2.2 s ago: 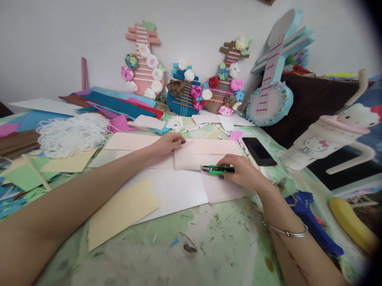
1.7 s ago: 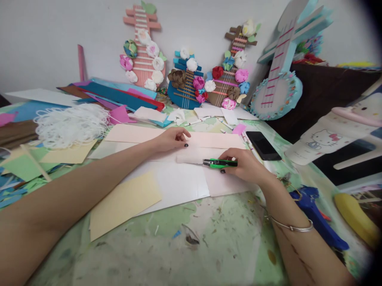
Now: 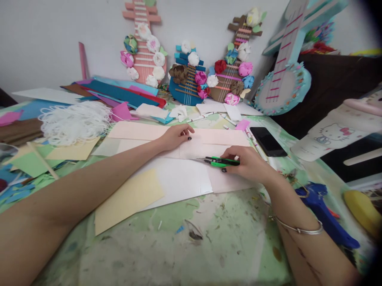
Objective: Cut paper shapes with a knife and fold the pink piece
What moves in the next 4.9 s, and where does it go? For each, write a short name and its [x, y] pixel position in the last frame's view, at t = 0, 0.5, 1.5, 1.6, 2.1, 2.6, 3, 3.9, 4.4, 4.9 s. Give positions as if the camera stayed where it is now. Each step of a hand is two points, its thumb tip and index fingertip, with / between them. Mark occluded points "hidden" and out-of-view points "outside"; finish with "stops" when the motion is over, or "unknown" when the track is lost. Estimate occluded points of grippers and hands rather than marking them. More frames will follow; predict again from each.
green utility knife: [221, 162] [224, 163] [220, 163] [220, 163] [217, 162] [218, 162] [218, 163] [216, 165] [219, 166] [242, 151]
left hand: [189, 137]/[193, 134] [189, 137]/[193, 134] [189, 137]/[193, 134] [189, 136]/[193, 133] [191, 135]/[193, 129] [188, 145]/[194, 125] [189, 144]/[194, 126] [187, 146]/[195, 131] [187, 146]/[195, 131] [190, 136]/[192, 124]
right hand: [226, 168]/[222, 164] [228, 169]/[225, 164] [224, 169]/[221, 165] [224, 169]/[221, 165] [221, 168]/[217, 162] [222, 168]/[218, 163] [222, 169]/[219, 164] [221, 172]/[219, 168] [222, 174]/[221, 170] [233, 147]/[239, 142]

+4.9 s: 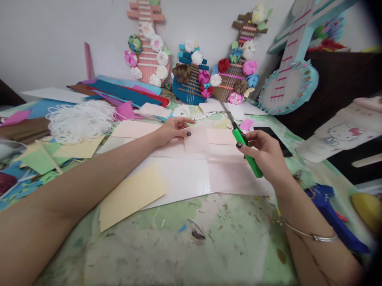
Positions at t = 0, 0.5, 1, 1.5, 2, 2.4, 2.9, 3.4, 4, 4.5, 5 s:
green utility knife: [246, 151] [247, 156] [248, 152] [252, 151] [251, 151] [258, 149] [236, 164] [235, 168] [240, 147] stops
long pale pink paper sheet: [182, 148] [182, 148] [182, 148] [182, 148] [185, 136] [176, 123] [172, 124] [170, 132] [173, 134] stops
small pale pink paper piece: [196, 140] [194, 127] [194, 129] [191, 146] [191, 146] [191, 146] [191, 146] [191, 146] [176, 140] [169, 95] [163, 103]
left hand: [193, 136]/[195, 124] [189, 118]/[188, 115] [188, 117]/[190, 114] [167, 126]/[164, 120] [156, 120]/[154, 116] [147, 109]/[151, 108] [142, 107]/[145, 107] [145, 112]/[142, 110] [174, 135]/[172, 133] [158, 85]/[158, 85] unknown
right hand: [236, 146]/[243, 142] [247, 136]/[244, 141] [245, 146]/[247, 139] [249, 149]/[250, 136] [246, 145]/[248, 135] [254, 137]/[255, 135] [231, 175]/[229, 173] [228, 180]/[220, 174] [245, 157]/[241, 137] [247, 157]/[240, 141] [247, 156]/[239, 142]

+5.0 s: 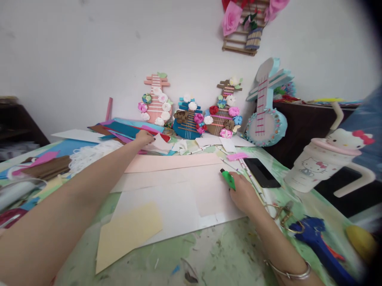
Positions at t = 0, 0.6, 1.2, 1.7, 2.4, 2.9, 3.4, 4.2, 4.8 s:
green utility knife: [229, 180] [230, 180] [230, 174] [230, 173] [236, 176] [238, 185] [233, 182] [231, 184] [234, 181]
yellow paper piece: [128, 235] [128, 235] [128, 235] [128, 235] [128, 235] [129, 248] [188, 178] [209, 188] [213, 181]
right hand: [236, 188]/[229, 174] [237, 187]/[230, 174] [230, 181]/[230, 166] [230, 181]/[230, 168] [232, 176]/[230, 170] [229, 179]/[230, 177] [230, 184]/[234, 174] [217, 188]/[224, 184] [221, 180]/[224, 176]

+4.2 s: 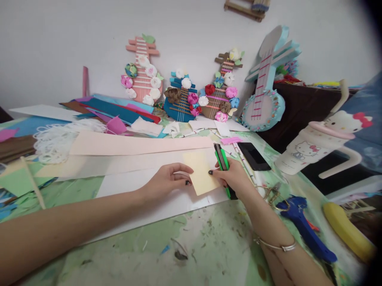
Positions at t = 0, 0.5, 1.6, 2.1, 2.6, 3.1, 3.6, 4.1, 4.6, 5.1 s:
green utility knife: [224, 167] [228, 164] [215, 163] [212, 166] [210, 167] [208, 168] stops
yellow paper piece: [202, 171] [205, 164] [200, 180] stops
left hand: [191, 182]/[192, 172] [194, 207]/[196, 187] [194, 208]/[191, 202] [194, 207]/[190, 203] [194, 208]/[192, 204] [184, 186]/[194, 189] [186, 188]/[195, 193] [187, 190]/[195, 196] stops
right hand: [210, 171]/[218, 167] [215, 164]/[217, 160] [212, 174]/[209, 169] [212, 176]/[210, 173] [211, 176]/[208, 173] [210, 176]/[207, 174] [210, 177]/[208, 175] stops

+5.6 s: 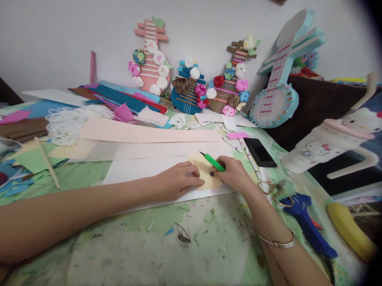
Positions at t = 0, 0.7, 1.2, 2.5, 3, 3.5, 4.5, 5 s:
green utility knife: [214, 163] [214, 163] [214, 162] [215, 162] [217, 161] [217, 161] [220, 160] [230, 157]
left hand: [197, 184]/[204, 187] [198, 185]/[204, 186] [193, 187]/[203, 185] [192, 182]/[202, 182] [198, 188]/[208, 179] [201, 189]/[209, 178] [207, 180]/[209, 170] [209, 176]/[209, 166]
right hand: [214, 172]/[215, 169] [214, 173]/[216, 168] [212, 173]/[212, 164] [215, 173]/[211, 162] [217, 172]/[212, 163] [218, 172]/[212, 162] [220, 169]/[213, 159] [222, 155]/[221, 158]

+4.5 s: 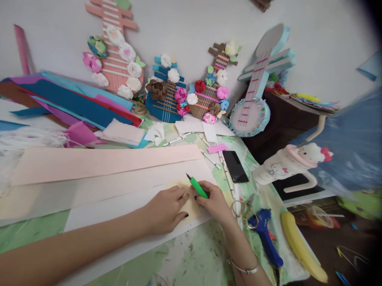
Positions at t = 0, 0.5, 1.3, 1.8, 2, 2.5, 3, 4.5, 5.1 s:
green utility knife: [199, 188] [208, 188] [207, 195] [204, 195] [204, 196] [207, 200] [208, 203] [210, 200] [204, 197]
left hand: [185, 214]/[188, 200] [188, 206]/[188, 193] [188, 208]/[189, 191] unknown
right hand: [198, 199]/[192, 187] [200, 187]/[199, 187] [205, 198]/[201, 183] [203, 202]/[199, 190] [203, 204]/[198, 192] [204, 203]/[201, 194] [204, 204]/[201, 197] [205, 200]/[203, 196] [202, 196]/[198, 184]

